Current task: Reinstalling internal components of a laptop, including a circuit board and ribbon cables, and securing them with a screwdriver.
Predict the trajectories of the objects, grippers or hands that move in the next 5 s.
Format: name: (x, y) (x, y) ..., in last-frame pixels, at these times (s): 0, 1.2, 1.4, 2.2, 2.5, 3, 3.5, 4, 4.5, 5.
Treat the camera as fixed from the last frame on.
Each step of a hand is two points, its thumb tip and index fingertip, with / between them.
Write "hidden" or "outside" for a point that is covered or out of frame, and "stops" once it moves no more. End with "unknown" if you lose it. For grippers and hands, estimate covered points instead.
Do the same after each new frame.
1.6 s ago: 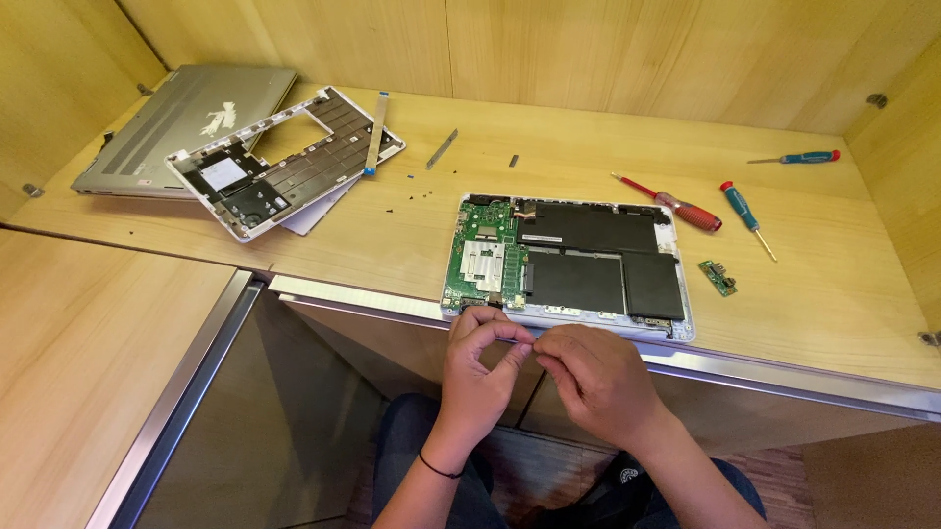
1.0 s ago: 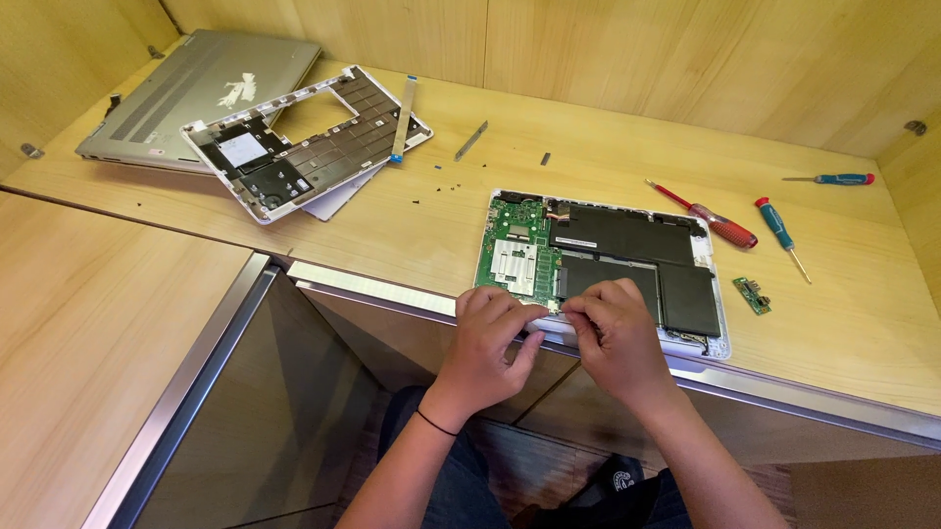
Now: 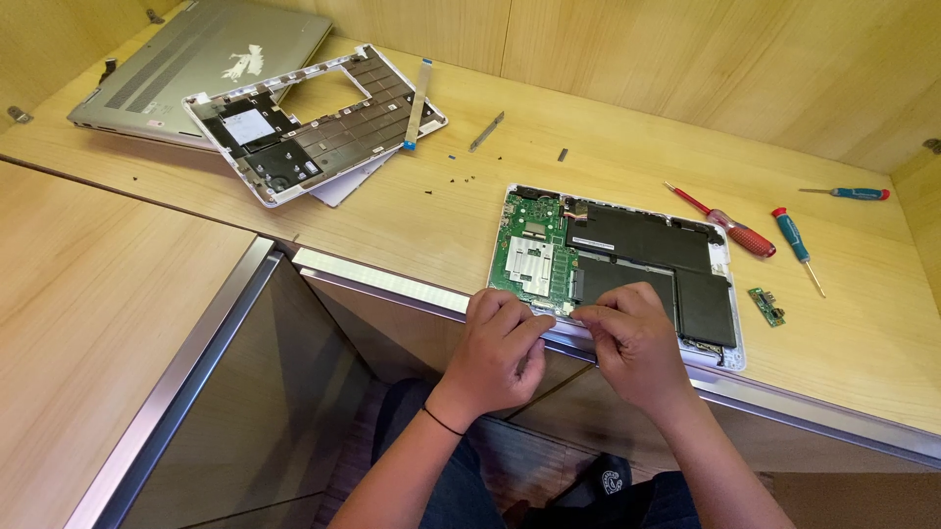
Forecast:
left hand: (537, 342)/(554, 325) (557, 346)/(563, 319) (558, 346)/(565, 316) (557, 346)/(568, 313) (557, 346)/(568, 312) (555, 345)/(566, 313) (554, 344)/(566, 315) (544, 336)/(562, 313) (545, 336)/(569, 316) (556, 321)/(566, 324)
right hand: (589, 315)/(576, 321) (568, 333)/(571, 330) (571, 327)/(577, 331) (578, 324)/(582, 326) (579, 314)/(578, 316) (579, 313)/(575, 319) (586, 313)/(578, 326) (578, 322)/(569, 326) (589, 316)/(580, 328) (590, 321)/(579, 315)

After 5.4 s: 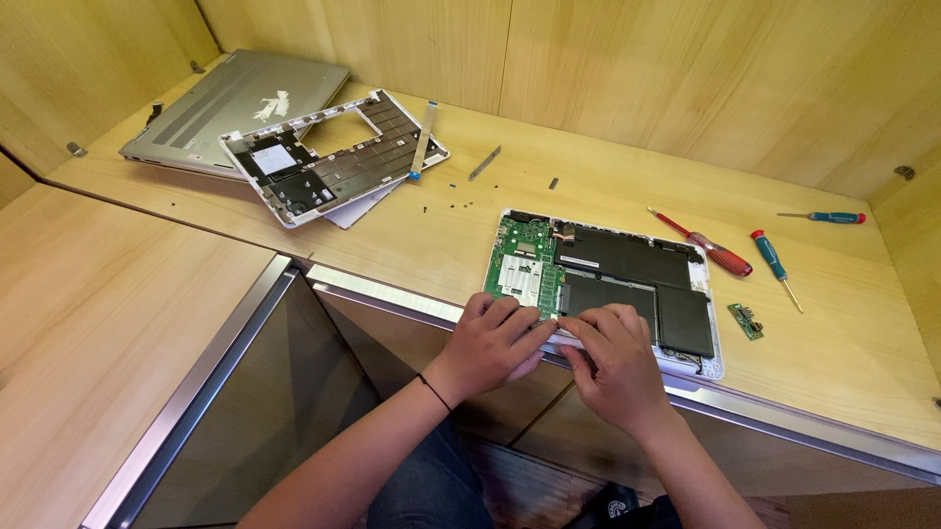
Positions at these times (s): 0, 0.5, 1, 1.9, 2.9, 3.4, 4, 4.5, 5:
left hand: (543, 347)/(550, 326) (538, 336)/(553, 324) (531, 344)/(556, 315) (536, 346)/(554, 326) (541, 348)/(548, 318) (518, 344)/(528, 333) (518, 362)/(527, 339) (518, 361)/(528, 329) (518, 352)/(535, 328)
right hand: (565, 348)/(558, 324) (566, 342)/(557, 331) (569, 330)/(567, 322) (570, 327)/(574, 332) (570, 341)/(560, 331) (577, 341)/(560, 327) (577, 347)/(562, 328) (569, 351)/(561, 330) (737, 324)/(734, 298)

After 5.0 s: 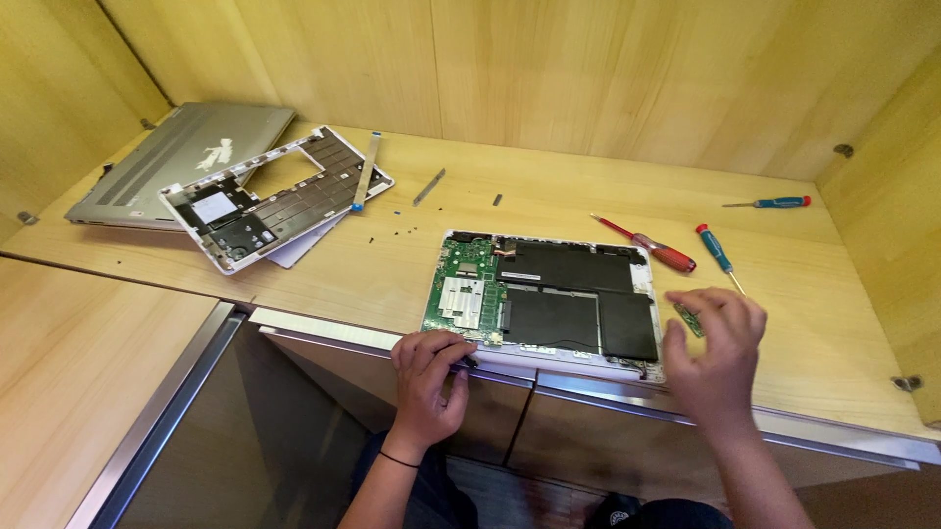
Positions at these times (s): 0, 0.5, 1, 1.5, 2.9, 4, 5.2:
small green circuit board: (688, 317) (694, 318) (721, 292) (687, 283) (643, 276) stops
left hand: (461, 373)/(474, 347) (463, 372)/(476, 348) (463, 372)/(475, 347) (462, 364)/(471, 347) (429, 294)/(444, 289) (433, 297)/(448, 295) (433, 296)/(450, 294)
right hand: (677, 322)/(669, 296) (677, 312)/(689, 306) (697, 287)/(710, 282) (686, 275)/(691, 266) (646, 271)/(644, 263) (651, 278)/(645, 268) (666, 263)/(657, 253)

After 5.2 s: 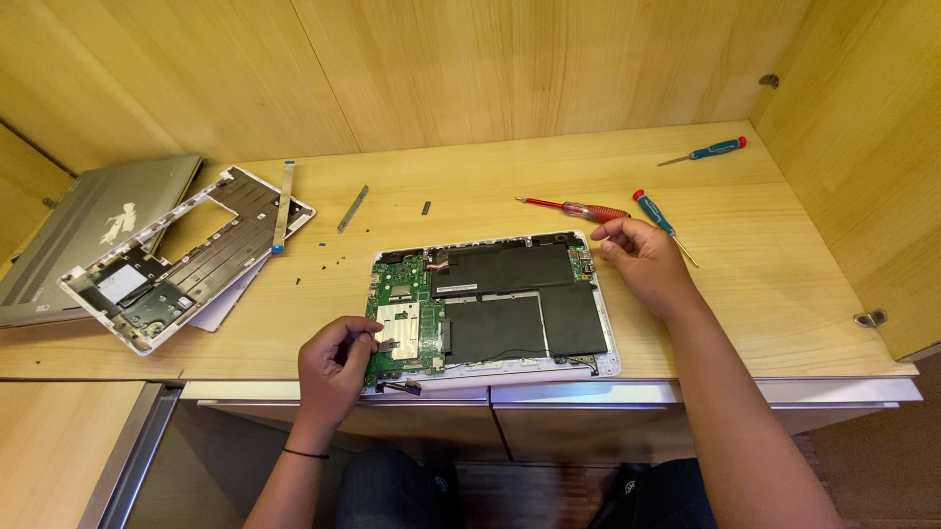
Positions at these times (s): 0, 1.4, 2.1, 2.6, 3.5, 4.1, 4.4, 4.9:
small green circuit board: (582, 263) (585, 265) (586, 262) (585, 263) (584, 260) (586, 262) (590, 255) (620, 266)
left hand: (363, 336)/(381, 330) (364, 337)/(381, 331) (366, 335)/(382, 332) (364, 335)/(382, 332) (310, 337)/(321, 329) (321, 336)/(329, 331) (326, 333)/(334, 328) (332, 333)/(346, 328)
right hand: (606, 245)/(595, 236) (594, 280)/(590, 253) (589, 275)/(586, 247) (591, 270)/(586, 251) (588, 268)/(585, 242) (590, 258)/(585, 250) (596, 253)/(590, 243) (628, 252)/(626, 249)

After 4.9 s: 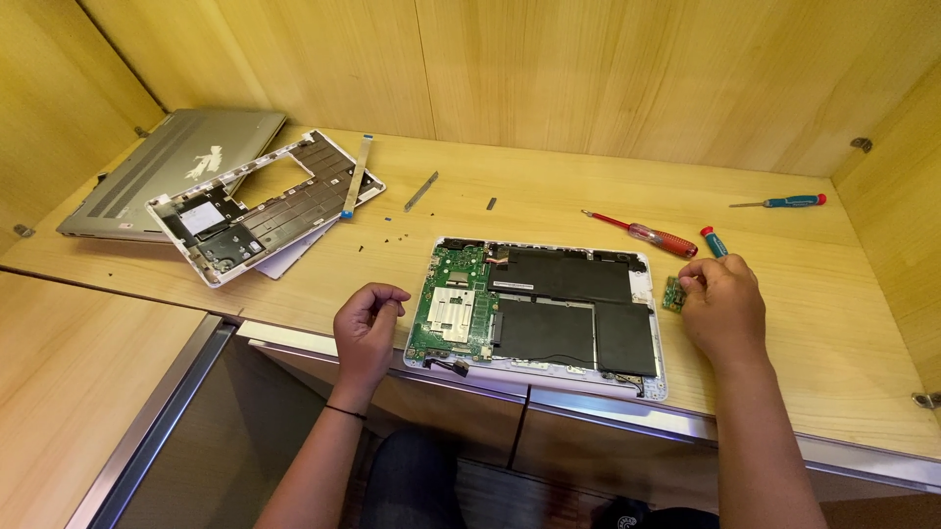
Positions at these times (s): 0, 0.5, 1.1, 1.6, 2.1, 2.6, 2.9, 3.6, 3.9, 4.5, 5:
small green circuit board: (675, 294) (673, 313) (673, 313) (673, 313) (673, 313) (670, 310) (668, 313) (686, 339) (694, 325) (704, 325) (684, 337)
left hand: (393, 300)/(407, 298) (396, 303)/(410, 300) (400, 305)/(414, 301) (402, 307)/(418, 304) stops
right hand: (687, 281)/(685, 279) (740, 286)/(736, 288) (758, 284)/(754, 285) (755, 291)/(755, 280) (730, 285)/(716, 273) (662, 325)/(671, 291) (668, 334)/(673, 301) (670, 342)/(685, 331) (679, 329)/(694, 320) (694, 325)/(689, 311) (699, 329)/(689, 313)

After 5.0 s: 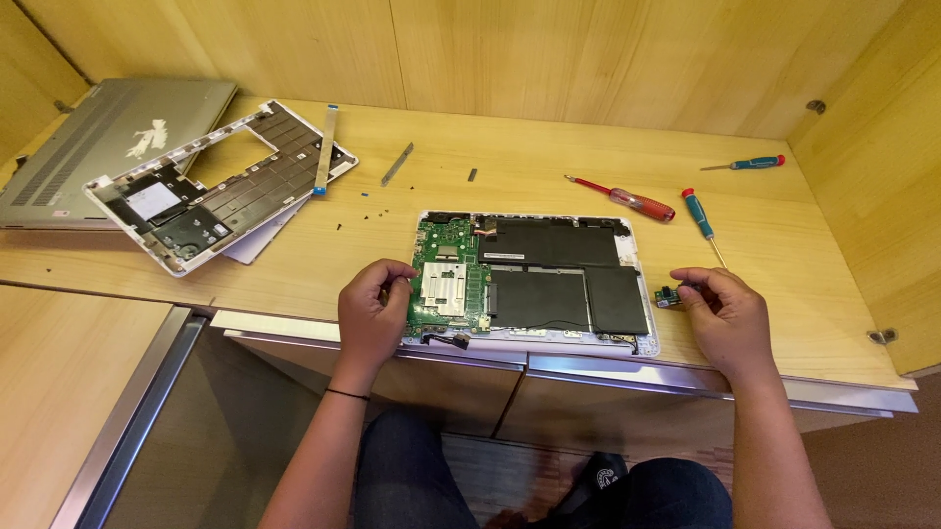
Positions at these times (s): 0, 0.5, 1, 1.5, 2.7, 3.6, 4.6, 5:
white laptop with exposed internals: (529, 282) (529, 282) (532, 281) (536, 275) (538, 268) (543, 282) (562, 283) (549, 323)
small green circuit board: (669, 297) (707, 277) (688, 268) (708, 277) stops
left hand: (400, 283)/(417, 279) (402, 280)/(420, 264) (492, 231)/(487, 212) (505, 224)/(503, 207) (529, 194)/(501, 204) (567, 220)/(544, 189) (552, 298)/(553, 287) (530, 422)/(536, 422)
right hand: (683, 289)/(674, 274) (716, 285)/(706, 268) (678, 296)/(674, 283) (601, 349)/(648, 298) (593, 344)/(658, 289) (733, 234)/(679, 219) (720, 260)/(688, 255) (719, 205)/(687, 203)

